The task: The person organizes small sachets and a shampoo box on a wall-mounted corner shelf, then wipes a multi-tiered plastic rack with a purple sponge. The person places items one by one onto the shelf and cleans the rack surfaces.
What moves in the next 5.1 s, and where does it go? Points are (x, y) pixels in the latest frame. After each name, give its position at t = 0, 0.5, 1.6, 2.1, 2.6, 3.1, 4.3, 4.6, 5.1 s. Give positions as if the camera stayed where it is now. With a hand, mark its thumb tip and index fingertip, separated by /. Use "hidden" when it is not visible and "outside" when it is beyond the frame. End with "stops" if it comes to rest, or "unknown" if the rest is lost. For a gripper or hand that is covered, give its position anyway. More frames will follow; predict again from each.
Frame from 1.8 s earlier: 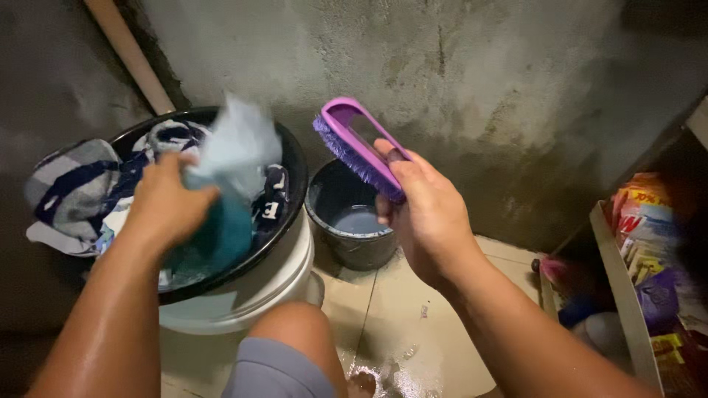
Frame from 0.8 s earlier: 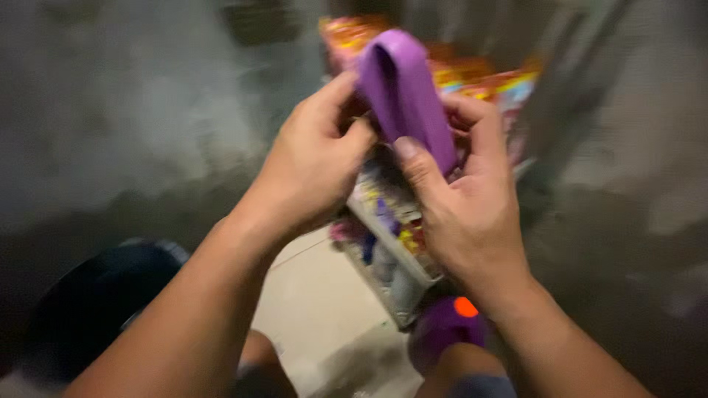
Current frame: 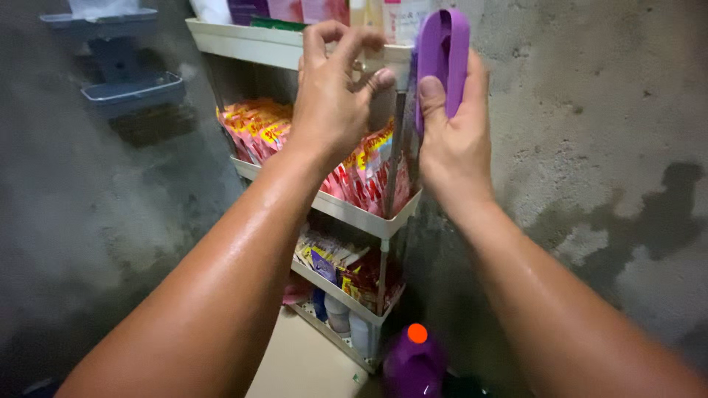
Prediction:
purple scrub brush: (442, 69) (398, 120) (372, 87) (367, 78) (391, 73) (390, 69) (349, 110) (356, 109) (360, 97)
left hand: (387, 78)/(376, 42) (388, 82)/(382, 41) (385, 71)/(359, 63) (386, 54)/(366, 51) (404, 51)/(376, 41) (403, 42)/(377, 33) (363, 72)/(344, 31) (369, 72)/(353, 45) (361, 58)/(357, 41)
right hand: (423, 82)/(439, 47) (391, 142)/(415, 97) (388, 156)/(382, 139) (386, 163)/(379, 141) (389, 164)/(380, 142) (385, 167)/(379, 141) (387, 169)/(379, 150) stops

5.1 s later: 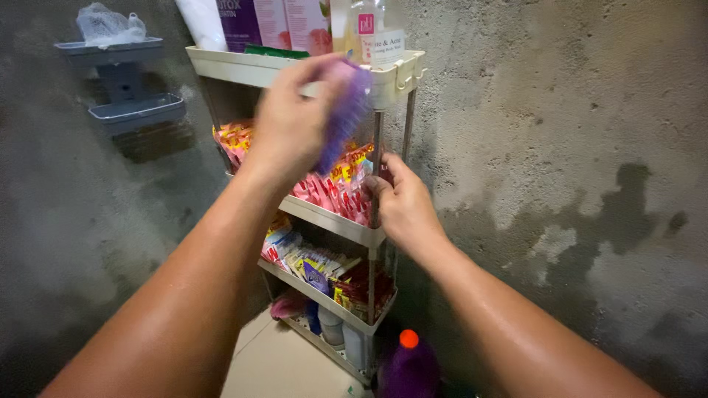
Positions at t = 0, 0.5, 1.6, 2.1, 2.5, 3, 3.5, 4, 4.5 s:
purple scrub brush: (343, 113) (316, 86) (274, 71) (255, 76) (262, 83) (325, 89) (255, 74) (240, 73) (215, 64)
left hand: (342, 78)/(340, 63) (340, 66)/(321, 54) (288, 61)/(270, 43) (265, 62)/(249, 47) (273, 73)/(258, 59) (334, 94)/(320, 75) (257, 65)/(243, 51) (243, 59)/(224, 48) (215, 46)/(193, 30)
right hand: (371, 179)/(365, 165) (373, 178)/(367, 167) (371, 178)/(366, 172) (369, 179)/(366, 174) (367, 184)/(367, 179) (366, 92)/(396, 52) (360, 88)/(385, 59) (364, 93)/(388, 59) (368, 93)/(388, 53)

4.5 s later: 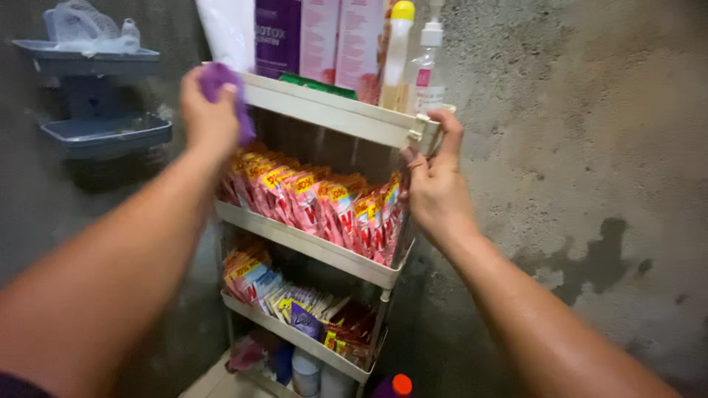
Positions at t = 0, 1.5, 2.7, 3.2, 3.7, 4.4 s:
purple scrub brush: (227, 102) (216, 103) (321, 113) (337, 116) (335, 115) (361, 122)
left hand: (230, 85)/(207, 66) (222, 80)/(211, 67) (304, 121)/(332, 99) (323, 117)/(353, 100) (327, 117)/(348, 98) (349, 132)/(358, 111)

